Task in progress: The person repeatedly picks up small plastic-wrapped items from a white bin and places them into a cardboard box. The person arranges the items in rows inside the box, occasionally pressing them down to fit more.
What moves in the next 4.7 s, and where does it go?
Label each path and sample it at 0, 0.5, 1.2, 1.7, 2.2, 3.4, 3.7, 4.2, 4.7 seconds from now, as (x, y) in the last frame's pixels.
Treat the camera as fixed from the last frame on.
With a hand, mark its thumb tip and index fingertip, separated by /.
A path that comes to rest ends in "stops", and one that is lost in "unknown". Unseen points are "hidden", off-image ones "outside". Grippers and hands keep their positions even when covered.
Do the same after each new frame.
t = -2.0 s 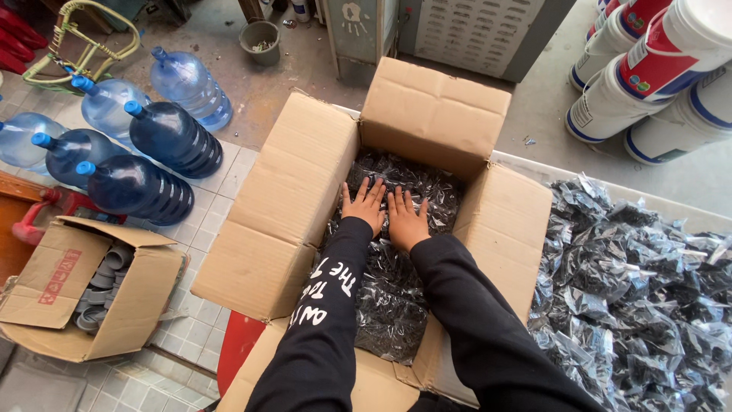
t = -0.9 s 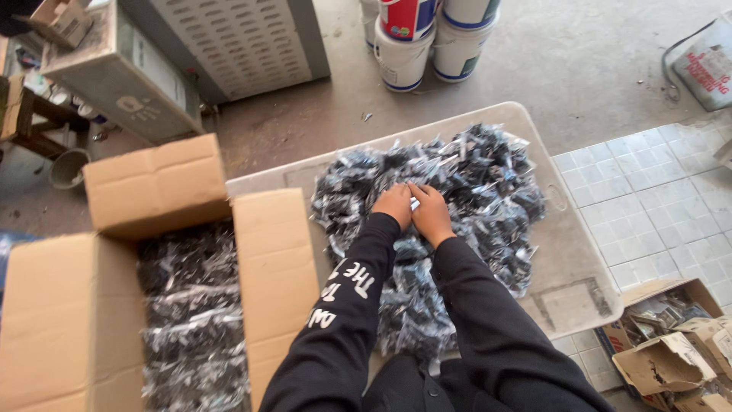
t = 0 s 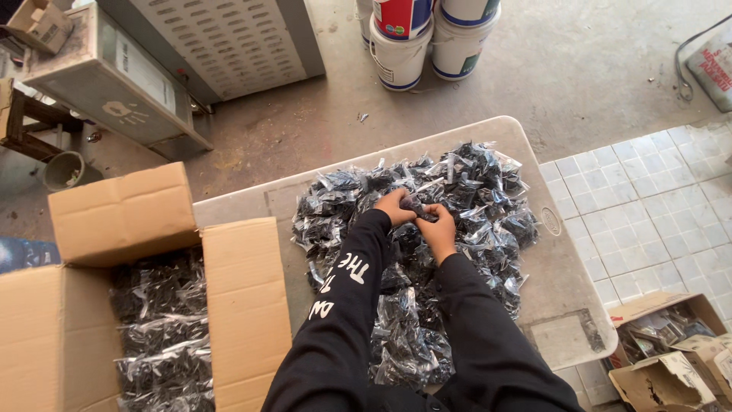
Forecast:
clear plastic packet of black parts: (416, 207) (344, 229) (142, 303) (171, 285) (176, 278) hidden hidden hidden hidden
clear plastic packet of black parts: hidden hidden hidden hidden hidden (399, 219) (393, 217) (381, 225) (243, 281)
left hand: (427, 220)/(420, 201) (357, 234)/(357, 227) (140, 298)/(140, 286) (177, 304)/(169, 272) (183, 301)/(173, 262) (391, 234)/(396, 202) (386, 231)/(391, 210) (397, 228)/(386, 210) (252, 283)/(249, 261)
right hand: (406, 216)/(416, 208) (338, 227)/(352, 217) (154, 315)/(141, 294) (188, 303)/(173, 278) (189, 295)/(175, 272) (397, 229)/(399, 205) (390, 225)/(394, 220) (398, 202)/(400, 207) (235, 288)/(249, 266)

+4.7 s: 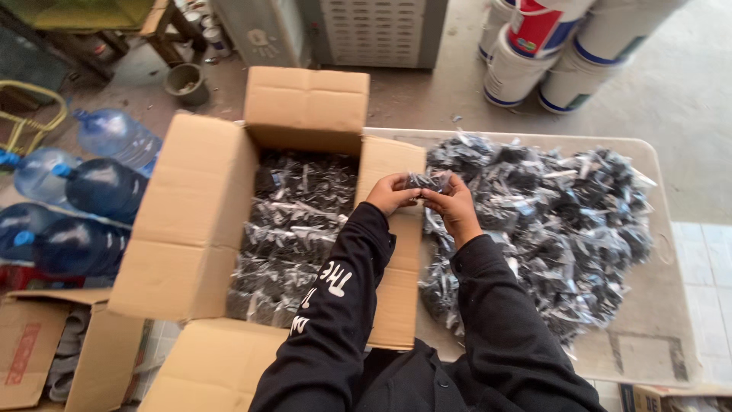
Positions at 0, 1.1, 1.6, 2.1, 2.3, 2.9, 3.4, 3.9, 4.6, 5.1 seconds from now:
clear plastic packet of black parts: (424, 183) (339, 184) hidden hidden hidden hidden hidden hidden hidden hidden
clear plastic packet of black parts: hidden hidden hidden hidden hidden (503, 197) (530, 212) (455, 171) (267, 196) (276, 202)
left hand: (438, 186)/(426, 172) (349, 198)/(347, 166) (336, 188)/(346, 161) (422, 167)/(432, 141) (480, 193)/(486, 168) (501, 189)/(509, 175) (534, 206)/(511, 208) (468, 175)/(456, 161) (260, 186)/(232, 177) (283, 212)/(270, 183)
right hand: (415, 187)/(429, 175) (337, 202)/(343, 184) (339, 196)/(347, 180) (417, 178)/(418, 153) (485, 184)/(492, 169) (497, 196)/(503, 195) (540, 205)/(543, 203) (457, 182)/(478, 158) (265, 203)/(281, 178) (283, 223)/(273, 199)

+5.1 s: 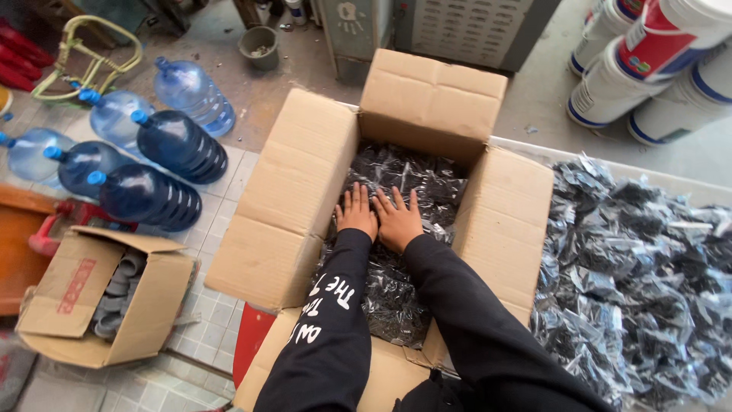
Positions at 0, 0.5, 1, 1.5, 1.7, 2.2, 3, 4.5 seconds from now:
clear plastic packet of black parts: hidden hidden (594, 227) (584, 247) (593, 248) (591, 246) (458, 216) (397, 214)
left hand: (376, 213)/(367, 179) (419, 201)/(415, 171) (591, 240)/(585, 222) (580, 247)/(580, 246) (579, 245)/(579, 237) (594, 249)/(569, 240) (475, 214)/(450, 198) (407, 223)/(399, 189)
right hand: (379, 227)/(369, 197) (424, 206)/(412, 174) (594, 231)/(606, 219) (593, 245)/(595, 243) (605, 248)/(599, 246) (610, 232)/(610, 234) (462, 232)/(478, 205) (401, 237)/(402, 222)

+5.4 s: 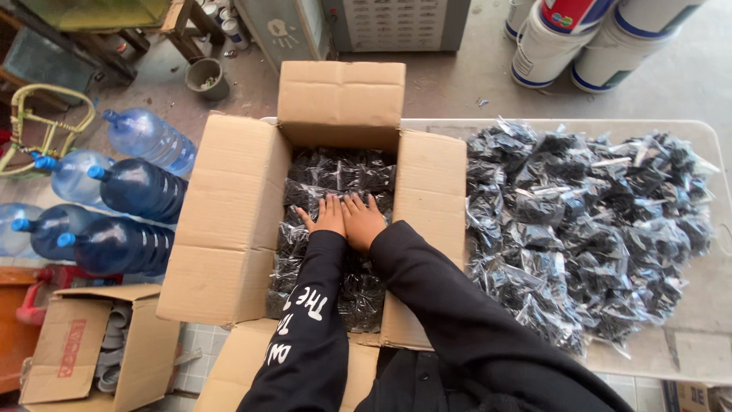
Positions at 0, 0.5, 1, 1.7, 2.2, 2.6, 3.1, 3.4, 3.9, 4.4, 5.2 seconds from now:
clear plastic packet of black parts: hidden hidden (538, 211) (531, 200) (381, 198) (350, 193) (361, 204) hidden hidden hidden hidden
clear plastic packet of black parts: hidden hidden hidden hidden hidden hidden hidden hidden hidden (555, 148) (565, 158)
left hand: (343, 215)/(338, 190) (505, 202)/(500, 167) (535, 228)/(528, 212) (551, 192)/(534, 192) (391, 195)/(373, 178) (354, 204)/(334, 176) (364, 219)/(362, 187) (362, 211)/(365, 186) (479, 178)/(478, 141) (550, 166)/(553, 134) (573, 167)/(563, 155)
right hand: (344, 229)/(336, 203) (504, 199)/(499, 174) (541, 231)/(539, 220) (532, 188)/(534, 184) (375, 206)/(379, 185) (366, 193)/(359, 173) (366, 217)/(360, 199) (361, 209)/(358, 192) (483, 169)/(472, 145) (563, 159)/(562, 136) (562, 163)/(567, 152)

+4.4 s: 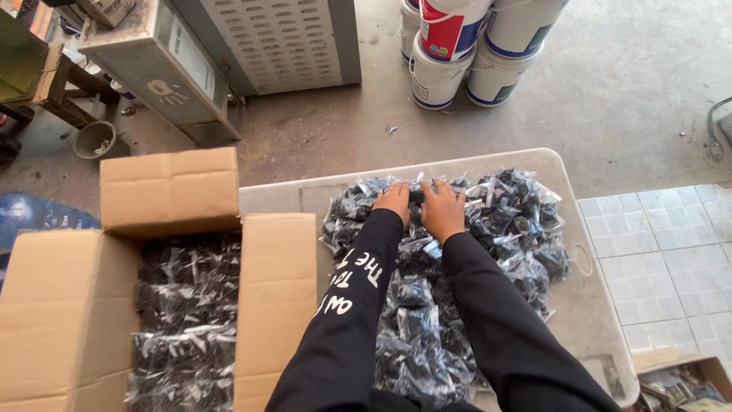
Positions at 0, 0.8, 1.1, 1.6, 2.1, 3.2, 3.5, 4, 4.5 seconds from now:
clear plastic packet of black parts: (415, 193) (419, 208) (378, 218) (206, 287) (196, 293) hidden hidden hidden hidden
left hand: (413, 212)/(412, 180) (425, 217)/(418, 203) (396, 221)/(377, 193) (214, 294)/(208, 264) (206, 292)/(202, 272) (244, 309)/(249, 273) (260, 261)/(254, 231) (413, 266)/(407, 222) (426, 271)/(417, 254)
right hand: (422, 205)/(417, 182) (416, 213)/(422, 200) (377, 220)/(387, 206) (203, 298)/(202, 276) (186, 287)/(183, 277) (211, 326)/(218, 307) (254, 276)/(237, 256) (409, 257)/(398, 240) (417, 271)/(408, 258)

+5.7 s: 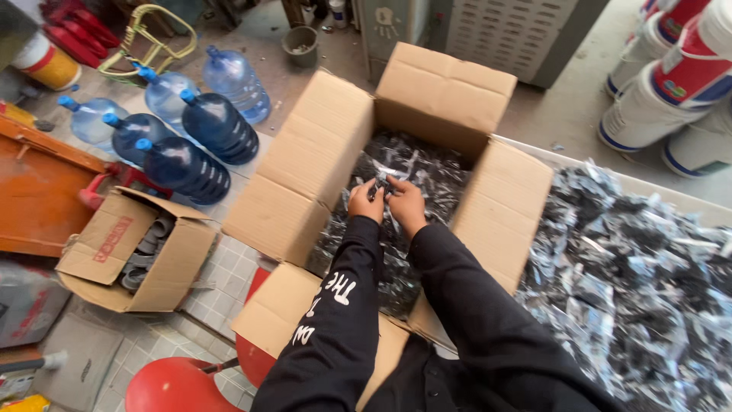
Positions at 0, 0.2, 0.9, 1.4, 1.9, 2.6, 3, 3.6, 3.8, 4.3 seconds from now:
clear plastic packet of black parts: (381, 184) (358, 179) (367, 186) hidden hidden hidden hidden hidden hidden hidden
clear plastic packet of black parts: hidden hidden hidden hidden (630, 278) (618, 271) (573, 223) (373, 188) (368, 198) (365, 203)
left hand: (389, 178)/(377, 166) (362, 182)/(352, 163) (373, 206)/(368, 180) (477, 178)/(485, 140) (628, 297)/(636, 256) (634, 278)/(620, 262) (596, 226)/(579, 206) (386, 180)/(373, 173) (367, 212)/(361, 188) (364, 216)/(364, 190)
right hand: (378, 191)/(381, 164) (347, 191)/(355, 163) (362, 207)/(359, 180) (473, 179)/(479, 147) (622, 290)/(634, 253) (612, 278)/(623, 274) (567, 220)/(572, 220) (368, 192)/(386, 188) (374, 214)/(380, 199) (363, 221)/(358, 198)

